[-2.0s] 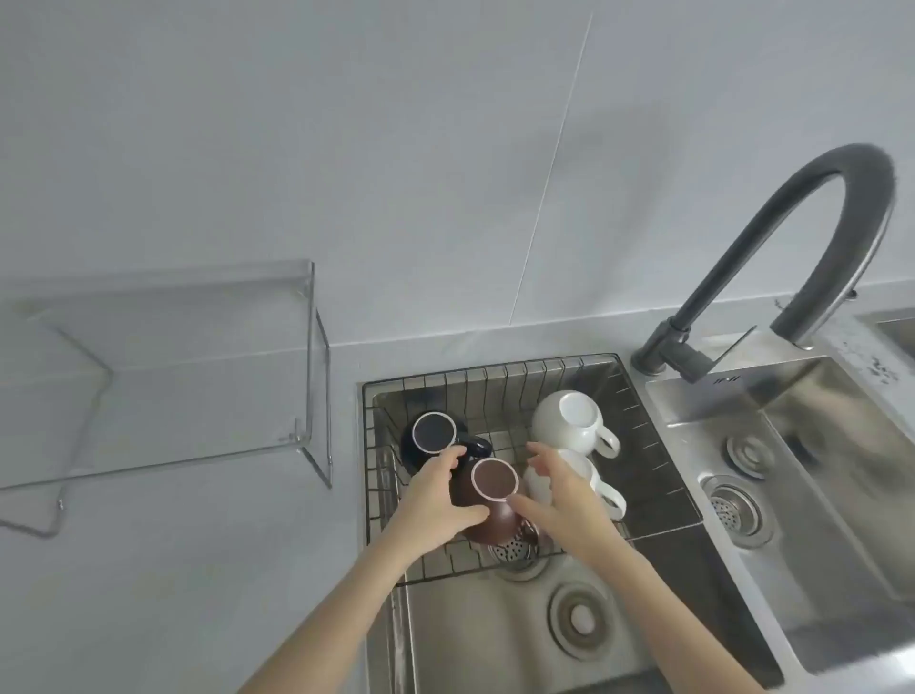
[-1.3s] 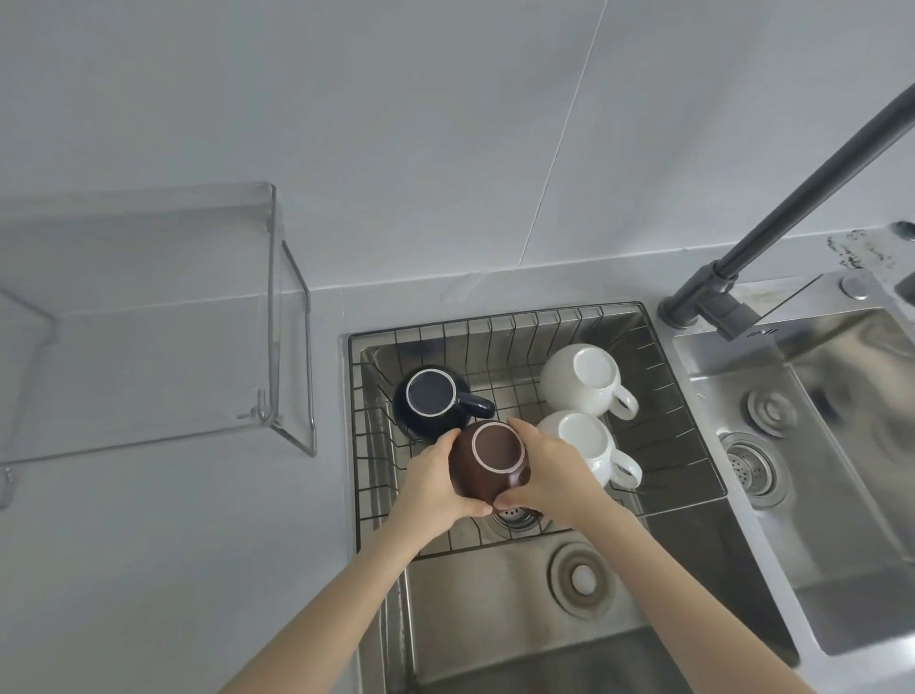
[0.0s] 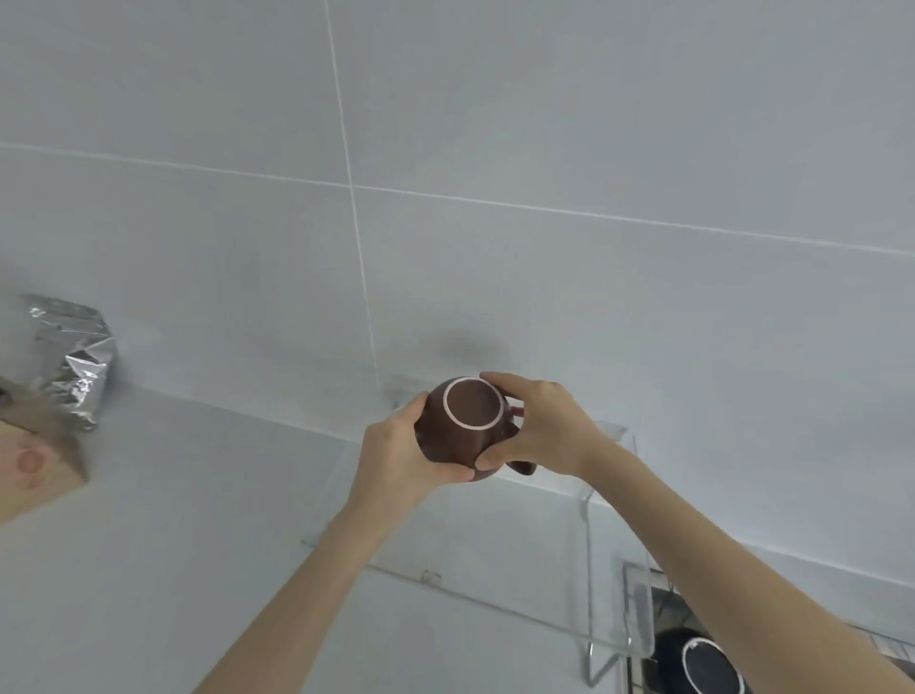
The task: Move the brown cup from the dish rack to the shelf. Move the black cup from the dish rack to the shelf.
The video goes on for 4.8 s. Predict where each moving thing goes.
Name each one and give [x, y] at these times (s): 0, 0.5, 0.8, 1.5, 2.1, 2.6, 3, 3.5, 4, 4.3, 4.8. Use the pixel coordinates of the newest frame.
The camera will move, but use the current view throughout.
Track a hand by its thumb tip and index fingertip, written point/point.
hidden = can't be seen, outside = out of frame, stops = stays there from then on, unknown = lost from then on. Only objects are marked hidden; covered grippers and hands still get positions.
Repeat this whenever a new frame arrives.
brown cup: [466, 425] [421, 415] [416, 414] stops
black cup: [693, 667] [693, 667] [693, 667] [693, 667] [707, 681] [709, 685] [766, 610] [624, 460] [569, 456] stops
left hand: [482, 478]/[452, 400] [431, 451]/[406, 402] [419, 444]/[387, 395] [734, 592]/[716, 515] outside/[694, 627] outside/[685, 626] [823, 655]/[747, 549] [676, 483]/[615, 425] [607, 463]/[560, 431] [604, 456]/[556, 428] [601, 450]/[548, 429]
right hand: [479, 466]/[474, 389] [422, 445]/[416, 392] [415, 443]/[414, 387] [744, 492]/[725, 468] outside/[770, 681] outside [854, 657]/[837, 637] [706, 466]/[687, 456] [637, 443]/[614, 437] [632, 440]/[609, 430] [652, 449]/[629, 418]

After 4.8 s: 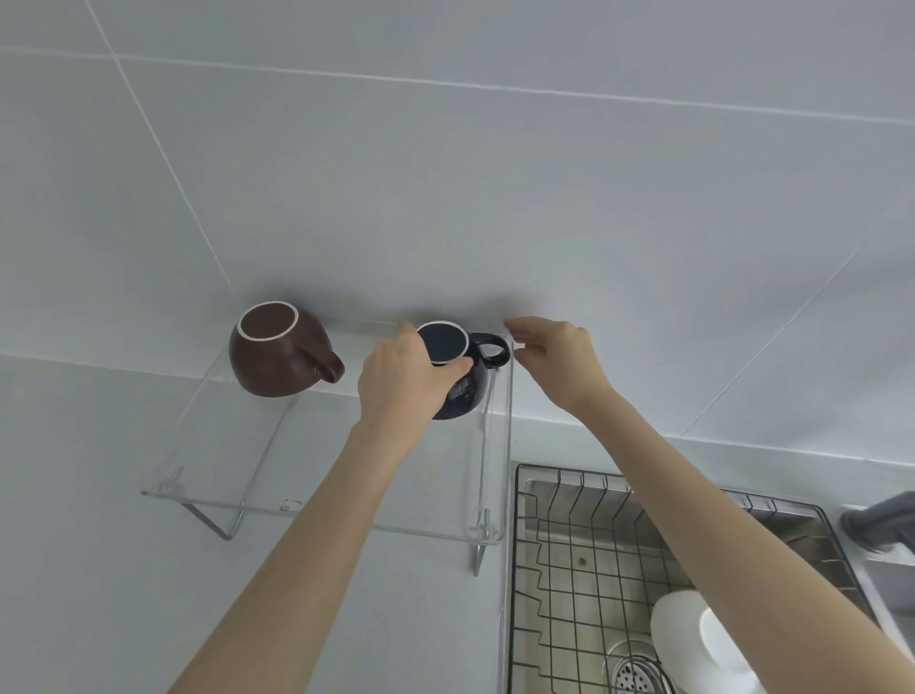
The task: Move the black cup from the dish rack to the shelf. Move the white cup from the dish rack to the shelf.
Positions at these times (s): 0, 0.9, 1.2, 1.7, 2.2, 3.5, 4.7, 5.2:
white cup: [698, 641] [710, 646] [711, 647] [710, 575] [464, 448] [232, 438] hidden hidden
left hand: [470, 359]/[420, 345] [725, 687]/[702, 597] outside/[709, 601] [738, 627]/[703, 528] [462, 511]/[471, 415] [217, 481]/[233, 381] [768, 620]/[730, 534] [763, 630]/[724, 539]
right hand: [527, 354]/[506, 325] outside/[778, 684] outside/[767, 687] [789, 635]/[778, 610] [533, 503]/[522, 480] [240, 474]/[256, 443] [796, 621]/[807, 592] [786, 630]/[784, 620]

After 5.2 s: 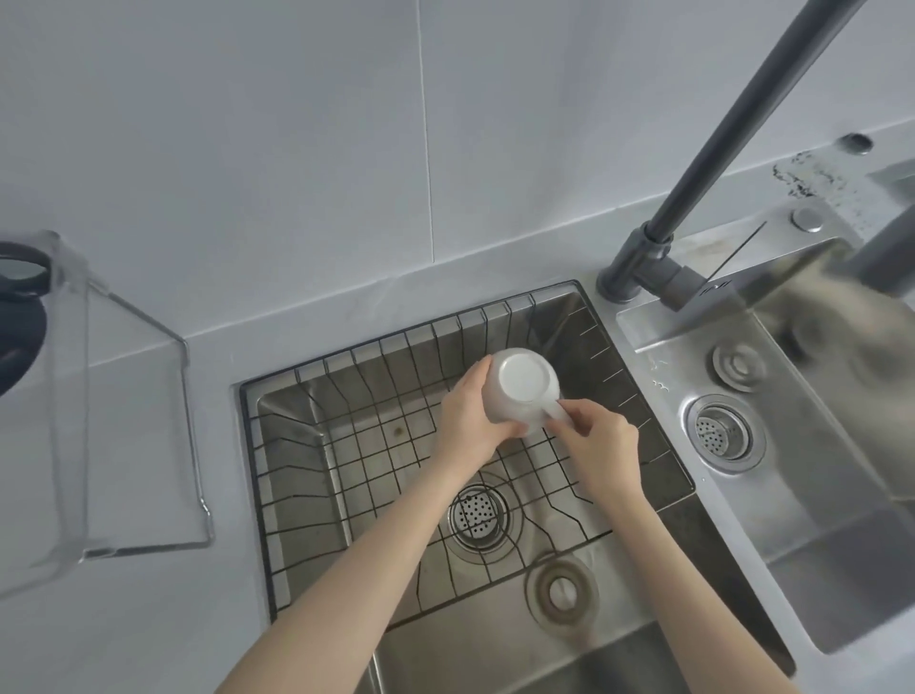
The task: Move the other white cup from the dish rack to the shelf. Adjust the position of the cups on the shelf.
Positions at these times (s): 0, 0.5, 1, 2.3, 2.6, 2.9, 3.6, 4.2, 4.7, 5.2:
black cup: [14, 329] [14, 329] [14, 329] [14, 329] [14, 329] [14, 329] outside outside outside outside
white cup: [520, 389] [302, 358] outside outside outside outside stops
left hand: [532, 429]/[491, 355] [337, 427]/[222, 295] outside outside outside outside outside outside outside outside
right hand: [552, 418]/[554, 407] [360, 392]/[358, 359] outside outside outside outside/[6, 217] outside outside outside outside

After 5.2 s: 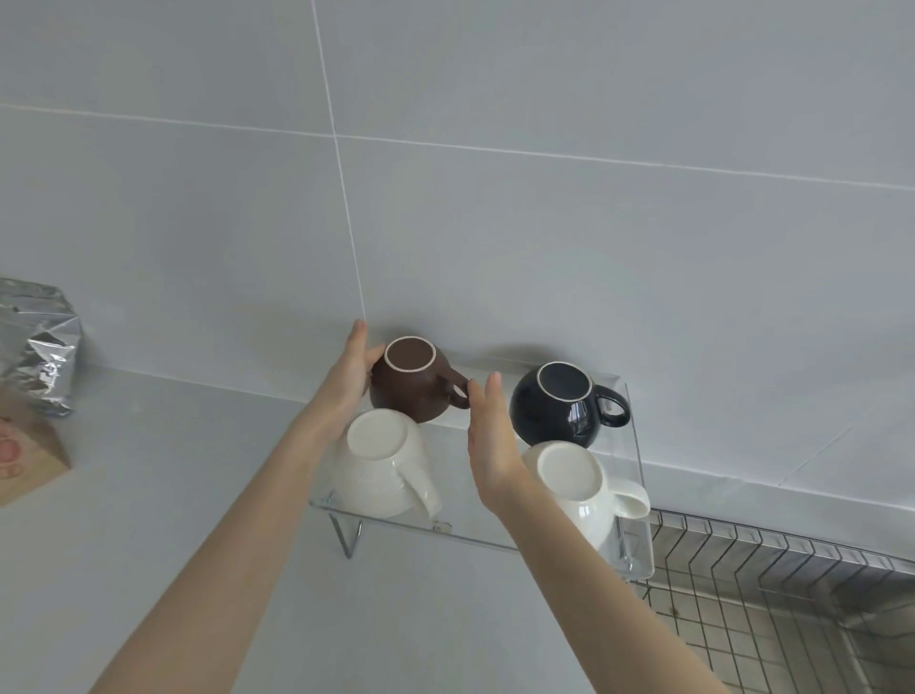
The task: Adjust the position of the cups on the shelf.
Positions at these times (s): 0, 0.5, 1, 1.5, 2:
left hand: [366, 324]/[407, 343] [346, 334]/[385, 351] [305, 406]/[354, 410] [302, 439]/[338, 429] [323, 445]/[347, 461]
right hand: [489, 379]/[444, 374] [489, 384]/[471, 382] [451, 506]/[435, 483] [473, 466]/[466, 449] [467, 463]/[454, 453]

